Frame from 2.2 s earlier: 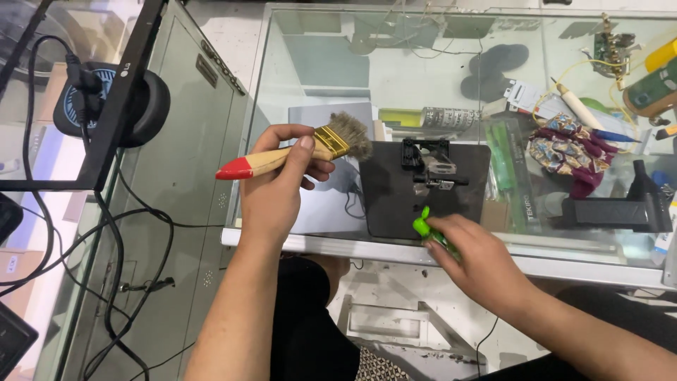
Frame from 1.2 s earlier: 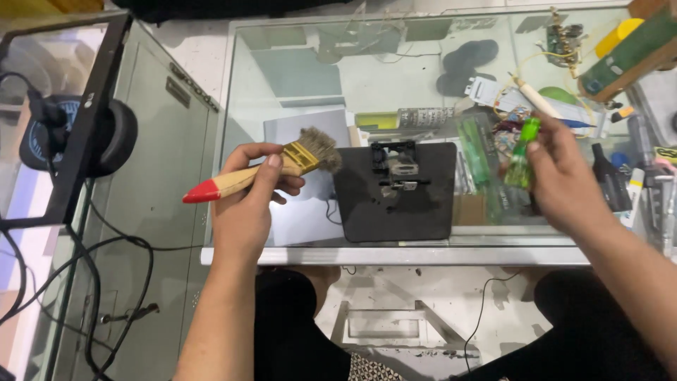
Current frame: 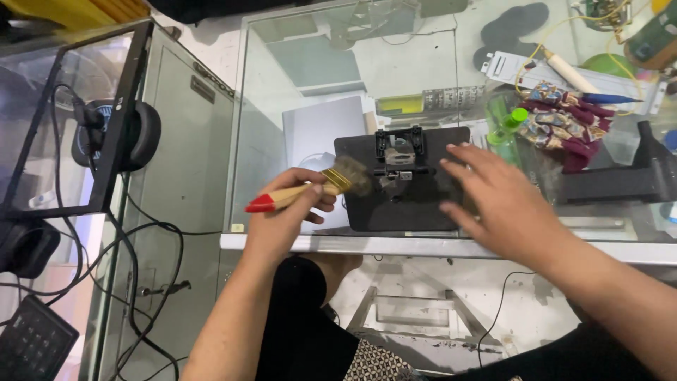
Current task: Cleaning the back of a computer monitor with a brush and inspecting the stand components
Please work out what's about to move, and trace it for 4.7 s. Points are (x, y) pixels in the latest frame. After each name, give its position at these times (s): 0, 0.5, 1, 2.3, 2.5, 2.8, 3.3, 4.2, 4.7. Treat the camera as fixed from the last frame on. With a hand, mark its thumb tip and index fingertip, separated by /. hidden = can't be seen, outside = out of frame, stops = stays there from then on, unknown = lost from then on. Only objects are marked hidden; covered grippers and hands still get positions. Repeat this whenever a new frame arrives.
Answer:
wooden paintbrush with red tip: (312, 192) (339, 178) (332, 148) (345, 186) (345, 188) (344, 185) (346, 185) (356, 185) (342, 172)
black monitor stand base with hinge: (402, 182) (402, 182) (402, 182) (400, 177) (399, 179) (400, 176) (402, 179) (397, 181) (388, 181)
left hand: (318, 186)/(324, 184) (346, 184)/(356, 175) (337, 142)/(348, 139) (351, 185)/(361, 181) (351, 185)/(361, 183) (351, 184)/(360, 180) (351, 184)/(360, 179) (359, 184)/(376, 182) (344, 173)/(358, 176)
right hand: (444, 210)/(443, 163) (423, 232)/(429, 170) (424, 232)/(431, 178) (422, 158)/(412, 123) (427, 162)/(415, 127) (432, 170)/(415, 137) (418, 179)/(406, 148) (403, 185)/(412, 167) (403, 184)/(414, 171)

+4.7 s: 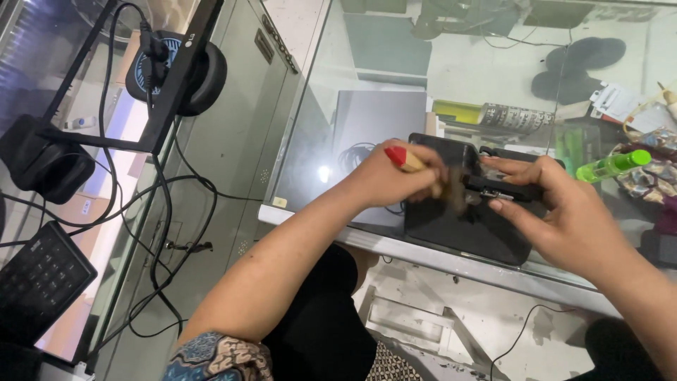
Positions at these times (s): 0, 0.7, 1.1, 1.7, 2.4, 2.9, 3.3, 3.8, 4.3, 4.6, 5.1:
wooden paintbrush with red tip: (425, 176) (424, 180) (409, 156) (443, 192) (431, 198) (397, 139) (414, 171) (448, 222) (401, 174) (442, 190) (493, 241)
black monitor stand base with hinge: (478, 199) (490, 199) (492, 201) (491, 198) (473, 200) (471, 198) (474, 201) (483, 199) (488, 181) (480, 179) (484, 174)
left hand: (428, 178)/(443, 185) (427, 180)/(430, 196) (417, 148)/(413, 163) (447, 173)/(455, 183) (434, 193)/(450, 204) (397, 134)/(389, 151) (423, 167)/(422, 184) (465, 227)/(475, 229) (400, 176)/(424, 158) (449, 201)/(460, 183) (492, 235)/(501, 219)
right hand: (496, 206)/(514, 195) (495, 205)/(510, 189) (495, 205)/(508, 188) (498, 205)/(508, 189) (493, 206)/(514, 197) (494, 204)/(521, 195) (494, 207)/(518, 198) (495, 205)/(504, 184) (487, 178)/(515, 169) (493, 183)/(512, 166) (492, 181)/(504, 160)

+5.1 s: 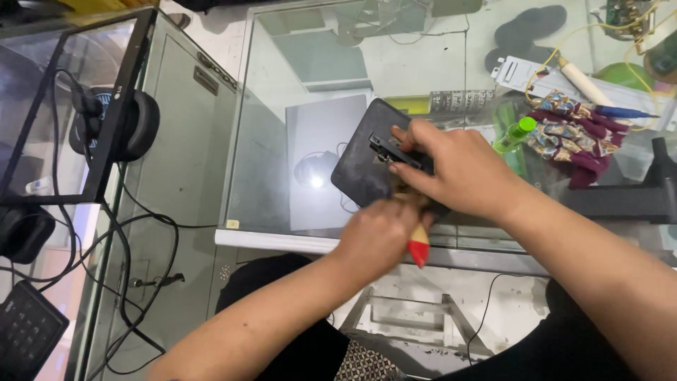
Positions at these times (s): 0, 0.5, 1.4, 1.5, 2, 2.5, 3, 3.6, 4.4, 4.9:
wooden paintbrush with red tip: (415, 224) (411, 220) (425, 252) (408, 233) (375, 211) (345, 201) (392, 263) (384, 259) (343, 189) (387, 220)
black monitor stand base with hinge: (394, 164) (400, 165) (408, 170) (406, 169) (409, 170) (410, 173) (411, 167) (406, 171) (412, 175) (404, 173)
left hand: (413, 220)/(419, 202) (442, 220)/(434, 213) (427, 268)/(449, 251) (426, 242)/(433, 218) (391, 219)/(396, 198) (353, 214)/(368, 194) (401, 282)/(415, 263) (394, 270)/(413, 257) (353, 203)/(365, 183) (401, 235)/(415, 207)

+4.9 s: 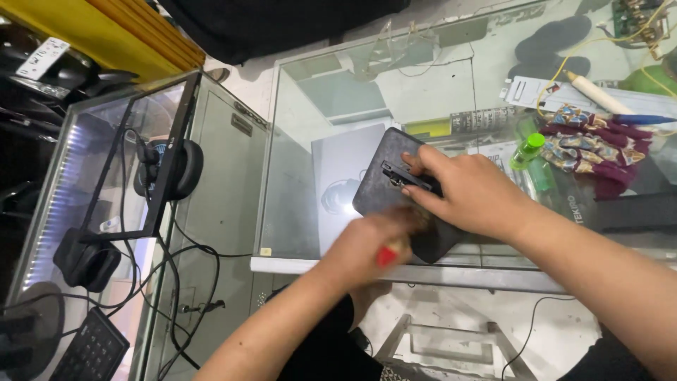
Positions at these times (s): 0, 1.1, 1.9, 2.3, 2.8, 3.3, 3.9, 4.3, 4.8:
wooden paintbrush with red tip: (400, 239) (349, 202) (348, 208) (382, 236) (287, 187) (305, 195) (369, 208) (360, 220) (350, 226)
black monitor stand base with hinge: (413, 194) (416, 194) (414, 194) (412, 193) (409, 192) (428, 201) stops
left hand: (415, 253)/(426, 225) (356, 198)/(361, 193) (356, 205)/(360, 201) (396, 243)/(404, 233) (289, 184)/(295, 176) (307, 189)/(315, 192) (379, 205)/(373, 210) (367, 219)/(363, 222) (363, 228)/(359, 231)
right hand: (410, 191)/(419, 172) (411, 190)/(418, 171) (408, 190)/(416, 170) (411, 190)/(419, 170) (406, 195)/(395, 160) (438, 209)/(411, 190) stops

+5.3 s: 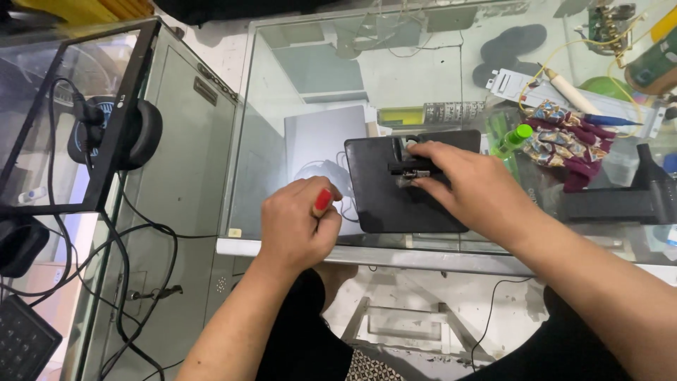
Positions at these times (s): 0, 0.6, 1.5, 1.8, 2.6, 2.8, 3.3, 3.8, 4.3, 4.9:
wooden paintbrush with red tip: (320, 206) (299, 192) (304, 196) (302, 195) (301, 198) (301, 191) (290, 181) (284, 178) (278, 180) (284, 183)
small green bottle: (511, 141) (511, 141) (528, 146) (505, 149) (497, 141) (505, 146) (400, 119) (390, 133) (388, 112) (460, 195)
left hand: (330, 209)/(334, 210) (309, 194)/(319, 194) (313, 198)/(323, 192) (312, 197)/(321, 190) (311, 196)/(321, 190) (311, 195)/(321, 187) (291, 191)/(302, 181) (285, 189)/(299, 177) (281, 190)/(296, 179) (289, 184)/(305, 179)
right hand: (419, 182)/(411, 152) (605, 123)/(611, 103) (540, 120)/(511, 148) (496, 165)/(509, 137) (491, 150)/(485, 133) (491, 156)/(493, 132) (396, 130)/(382, 122) (394, 139)/(376, 138) (386, 125)/(376, 115) (461, 209)/(455, 191)

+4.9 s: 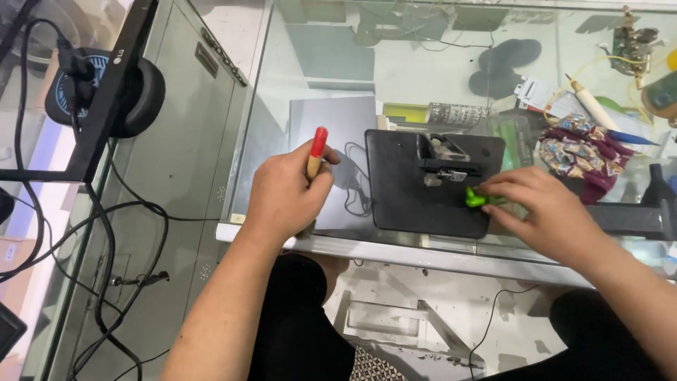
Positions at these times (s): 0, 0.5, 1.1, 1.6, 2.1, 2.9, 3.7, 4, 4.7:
wooden paintbrush with red tip: (313, 169) (301, 173) (304, 175) (304, 177) (330, 179) (560, 181) (320, 138) (322, 144) (308, 138)
small green bottle: (487, 198) (514, 195) (528, 169) (582, 144) (538, 176) stops
black monitor stand base with hinge: (433, 184) (433, 184) (433, 184) (433, 184) (433, 184) (433, 184) (442, 180) (429, 174) (428, 170)
left hand: (320, 171)/(335, 167) (310, 173)/(323, 171) (314, 172)/(326, 170) (315, 169)/(326, 168) (333, 163)/(341, 179) (585, 173)/(547, 182) (286, 106)/(312, 125) (305, 115)/(325, 135) (296, 113)/(314, 128)
right hand: (487, 213)/(482, 194) (514, 206)/(504, 187) (530, 185)/(526, 153) (595, 134)/(600, 108) (545, 182)/(546, 163) (651, 218)/(664, 185) (457, 174)/(452, 136) (436, 159)/(441, 134) (447, 121)/(444, 77)

